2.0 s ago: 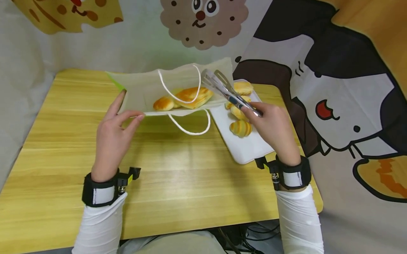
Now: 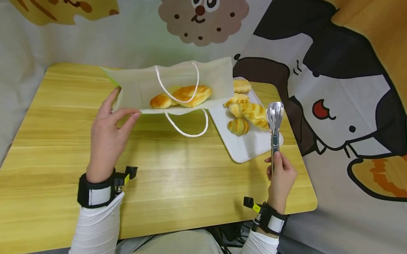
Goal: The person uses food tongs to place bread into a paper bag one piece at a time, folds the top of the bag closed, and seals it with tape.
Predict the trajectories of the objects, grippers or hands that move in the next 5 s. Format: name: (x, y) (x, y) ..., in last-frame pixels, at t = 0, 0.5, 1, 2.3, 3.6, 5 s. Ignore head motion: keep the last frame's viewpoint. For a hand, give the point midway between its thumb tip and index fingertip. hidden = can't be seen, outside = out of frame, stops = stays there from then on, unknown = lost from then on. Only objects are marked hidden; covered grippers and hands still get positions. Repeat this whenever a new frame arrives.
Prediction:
metal food tongs: (275, 133) (279, 147) (265, 150) (259, 138) (282, 131) (231, 108)
large golden croissant: (254, 114) (254, 114) (254, 114) (259, 110) (284, 97) (222, 74)
right hand: (278, 153) (282, 164) (270, 165) (261, 150) (280, 150) (246, 134)

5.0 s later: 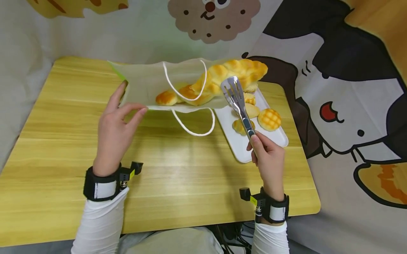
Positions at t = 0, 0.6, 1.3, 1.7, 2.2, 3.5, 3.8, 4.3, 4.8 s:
metal food tongs: (240, 109) (220, 111) (197, 99) (188, 97) (195, 90) (236, 104) (248, 106) (270, 111) (271, 122)
large golden croissant: (234, 75) (198, 85) (176, 84) (167, 83) stops
right hand: (254, 136) (239, 134) (221, 118) (211, 113) (216, 105) (255, 126) (266, 132) (282, 135) (281, 143)

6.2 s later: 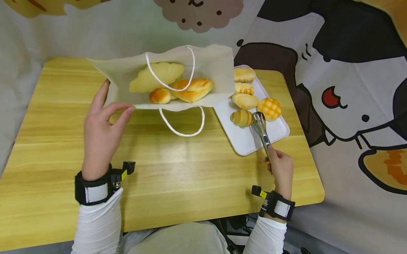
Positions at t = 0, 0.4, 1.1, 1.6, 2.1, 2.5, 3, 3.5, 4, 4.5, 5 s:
metal food tongs: (263, 135) (255, 135) (251, 133) (248, 130) (255, 133) (268, 130) (285, 122) (288, 112) (259, 104) (239, 100) (229, 88)
small striped croissant roll: (242, 119) (231, 115) (229, 114) (227, 114) (232, 114) (246, 105) (265, 86) (258, 73) (219, 76) (199, 82) (183, 81)
right hand: (271, 150) (264, 149) (261, 148) (259, 147) (265, 150) (276, 149) (290, 144) (297, 136) (275, 130) (262, 121) (252, 99)

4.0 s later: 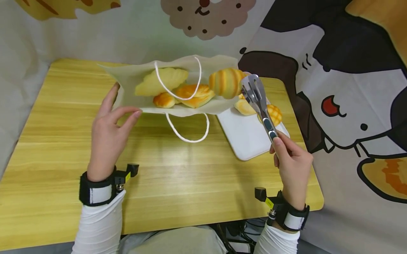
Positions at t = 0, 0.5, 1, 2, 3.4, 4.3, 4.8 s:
metal food tongs: (263, 111) (244, 106) (235, 94) (199, 87) (232, 83) (270, 107) (259, 126)
small striped croissant roll: (226, 83) (208, 88) (193, 87) (171, 87) (175, 88) stops
right hand: (278, 136) (266, 127) (257, 106) (216, 97) (255, 101) (280, 129) (269, 143)

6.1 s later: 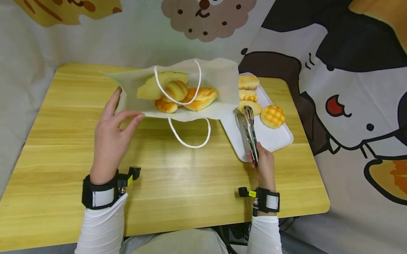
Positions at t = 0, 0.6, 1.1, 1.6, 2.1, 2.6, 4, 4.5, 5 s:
metal food tongs: (250, 134) (248, 132) (252, 136) (262, 131) (278, 122) (280, 107) (236, 110) (241, 116) (229, 115)
long pale bread loaf: (250, 108) (250, 108) (252, 109) (264, 103) (284, 88) (274, 53) (204, 69) (215, 80) (199, 90)
right hand: (257, 145) (254, 143) (258, 147) (268, 148) (284, 143) (292, 127) (259, 127) (264, 133) (249, 128)

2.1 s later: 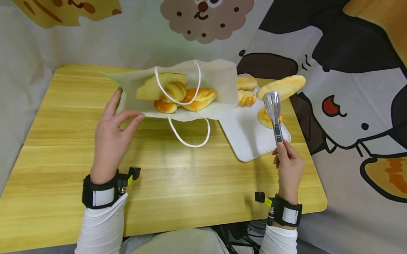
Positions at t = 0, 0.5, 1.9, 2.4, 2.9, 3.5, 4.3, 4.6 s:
metal food tongs: (276, 121) (277, 106) (235, 110) (240, 116) (228, 115) (226, 101) (233, 100) (248, 97)
long pale bread loaf: (281, 88) (272, 54) (204, 70) (214, 81) (199, 90) (190, 86) (197, 77) (197, 77)
right hand: (282, 142) (290, 127) (258, 127) (262, 132) (248, 128) (244, 114) (254, 112) (267, 113)

